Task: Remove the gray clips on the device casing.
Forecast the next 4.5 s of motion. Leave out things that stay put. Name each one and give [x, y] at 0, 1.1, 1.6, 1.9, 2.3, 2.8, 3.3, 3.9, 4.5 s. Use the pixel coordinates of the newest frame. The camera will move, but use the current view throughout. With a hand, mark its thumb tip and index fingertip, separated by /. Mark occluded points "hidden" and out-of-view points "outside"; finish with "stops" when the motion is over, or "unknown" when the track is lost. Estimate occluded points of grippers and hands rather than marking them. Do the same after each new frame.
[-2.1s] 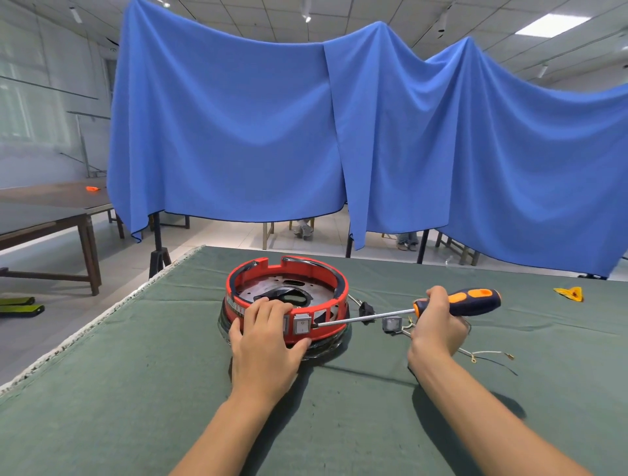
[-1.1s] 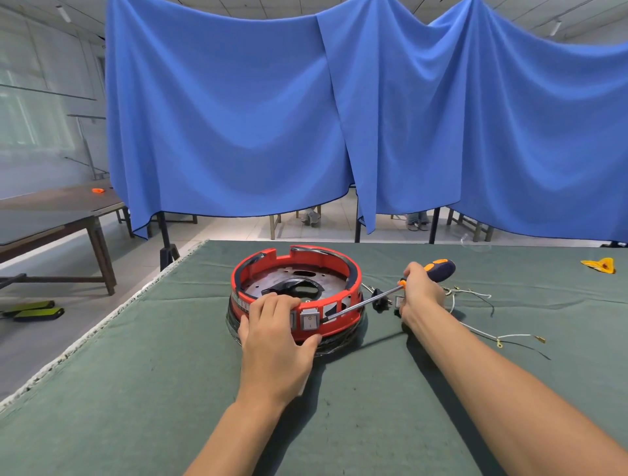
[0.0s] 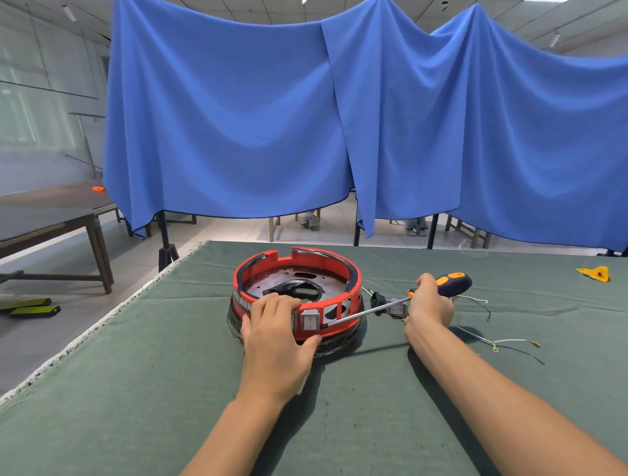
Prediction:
screwdriver with navy and orange handle: [413, 294] [423, 292] [427, 296] [416, 293] [392, 290] [387, 286] [403, 284] [412, 275] [397, 244]
right hand: [419, 281]/[416, 289] [433, 274]/[425, 286] [439, 280]/[433, 292] [428, 279]/[420, 290] [401, 274]/[392, 287] [394, 271]/[390, 283] [416, 269]/[406, 282] [426, 255]/[415, 269] [401, 209]/[399, 236]

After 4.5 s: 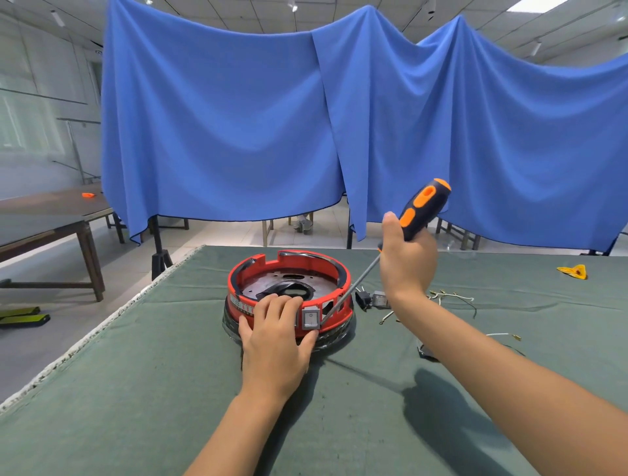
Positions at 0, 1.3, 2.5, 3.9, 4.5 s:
screwdriver with navy and orange handle: [387, 245] [323, 212] [346, 294] [413, 270] [410, 269]
left hand: [315, 328]/[301, 295] [322, 339]/[306, 304] [332, 319]/[325, 298] [311, 335]/[303, 304] [310, 332]/[304, 301]
right hand: [390, 213]/[389, 238] [313, 182]/[333, 207] [322, 307]/[323, 289] [414, 246]/[410, 259] [410, 242]/[408, 257]

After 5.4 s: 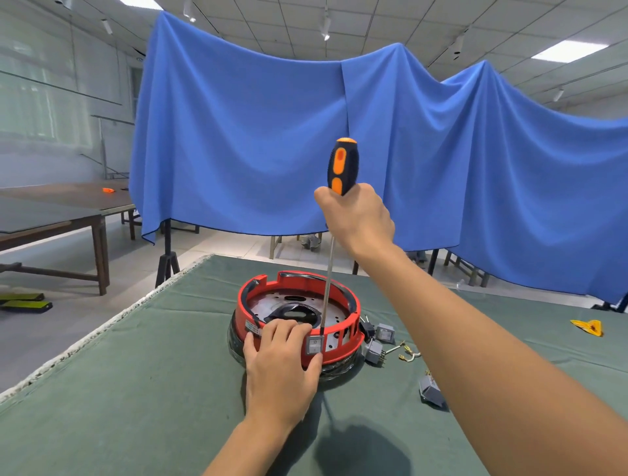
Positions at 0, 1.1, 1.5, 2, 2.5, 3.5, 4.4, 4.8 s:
screwdriver with navy and orange handle: [335, 226] [378, 273] [367, 241] [353, 226] [371, 278] [341, 228] [358, 245] [322, 233]
right hand: [324, 191]/[336, 210] [376, 249]/[389, 265] [365, 210]/[377, 230] [349, 200]/[362, 215] [366, 243]/[375, 262] [329, 200]/[343, 212] [355, 217]/[369, 232] [312, 204]/[332, 223]

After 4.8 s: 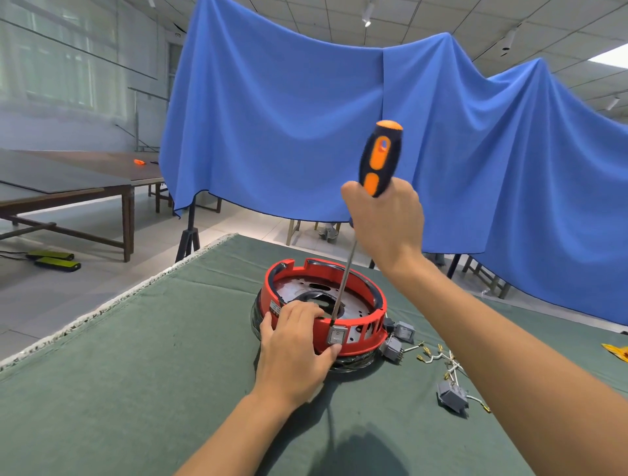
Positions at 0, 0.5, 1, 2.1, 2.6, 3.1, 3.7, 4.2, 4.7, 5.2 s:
screwdriver with navy and orange handle: [360, 221] [321, 218] [350, 216] [373, 227] [329, 213] [361, 216] [346, 224] [292, 236] [281, 240] [354, 231]
left hand: [340, 341]/[325, 311] [340, 343]/[324, 311] [342, 343]/[327, 318] [346, 349]/[326, 318] [340, 357]/[322, 310] stops
right hand: [354, 191]/[372, 212] [308, 189]/[321, 199] [339, 193]/[354, 203] [367, 193]/[383, 211] [312, 183]/[332, 199] [352, 190]/[371, 201] [332, 194]/[349, 208] [266, 210]/[294, 216] [259, 218]/[274, 222] [340, 205]/[353, 224]

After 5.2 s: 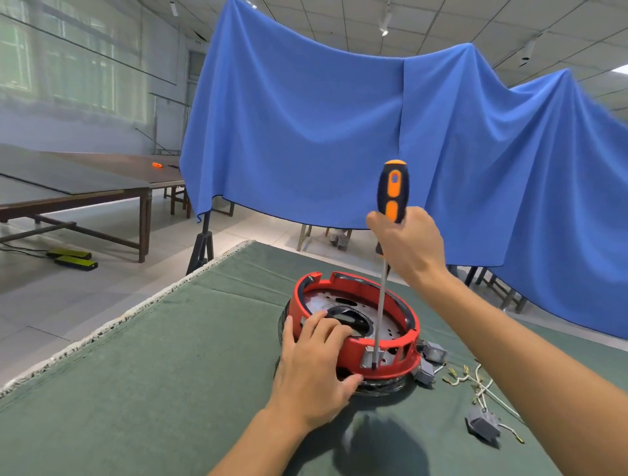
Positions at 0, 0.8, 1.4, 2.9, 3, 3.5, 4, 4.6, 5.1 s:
screwdriver with navy and orange handle: [388, 247] [508, 351] [499, 356] [464, 336] [477, 343] [509, 362] [504, 368] [464, 349] [453, 339]
round red and black device casing: [352, 327] [343, 323] [351, 310] [359, 328] [359, 328] [353, 326] [345, 323] [355, 324] [356, 327]
left hand: [364, 374]/[355, 328] [349, 379]/[348, 331] [356, 356]/[343, 311] [363, 385]/[365, 337] [362, 385]/[365, 337] [359, 382]/[359, 336] [361, 381]/[360, 335] [358, 383]/[363, 336] [360, 382]/[365, 337]
right hand: [373, 220]/[387, 240] [525, 331]/[511, 344] [520, 341]/[503, 351] [479, 319]/[461, 330] [493, 327]/[473, 337] [533, 345]/[512, 352] [530, 354]/[511, 361] [481, 336]/[468, 347] [469, 324]/[458, 337]

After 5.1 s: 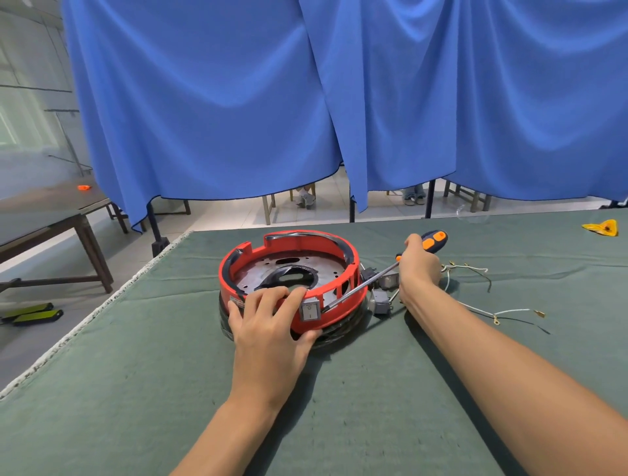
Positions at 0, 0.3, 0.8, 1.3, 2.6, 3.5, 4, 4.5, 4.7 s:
screwdriver with navy and orange handle: [401, 259] [428, 260] [404, 257] [381, 259] [366, 225] [397, 260] [411, 248] [400, 263] [407, 262]
right hand: [412, 240]/[405, 255] [446, 240]/[430, 256] [416, 237]/[406, 255] [387, 240]/[382, 259] [362, 172]/[368, 213] [409, 237]/[398, 256] [426, 225]/[412, 245] [411, 245]/[403, 262] [418, 242]/[409, 260]

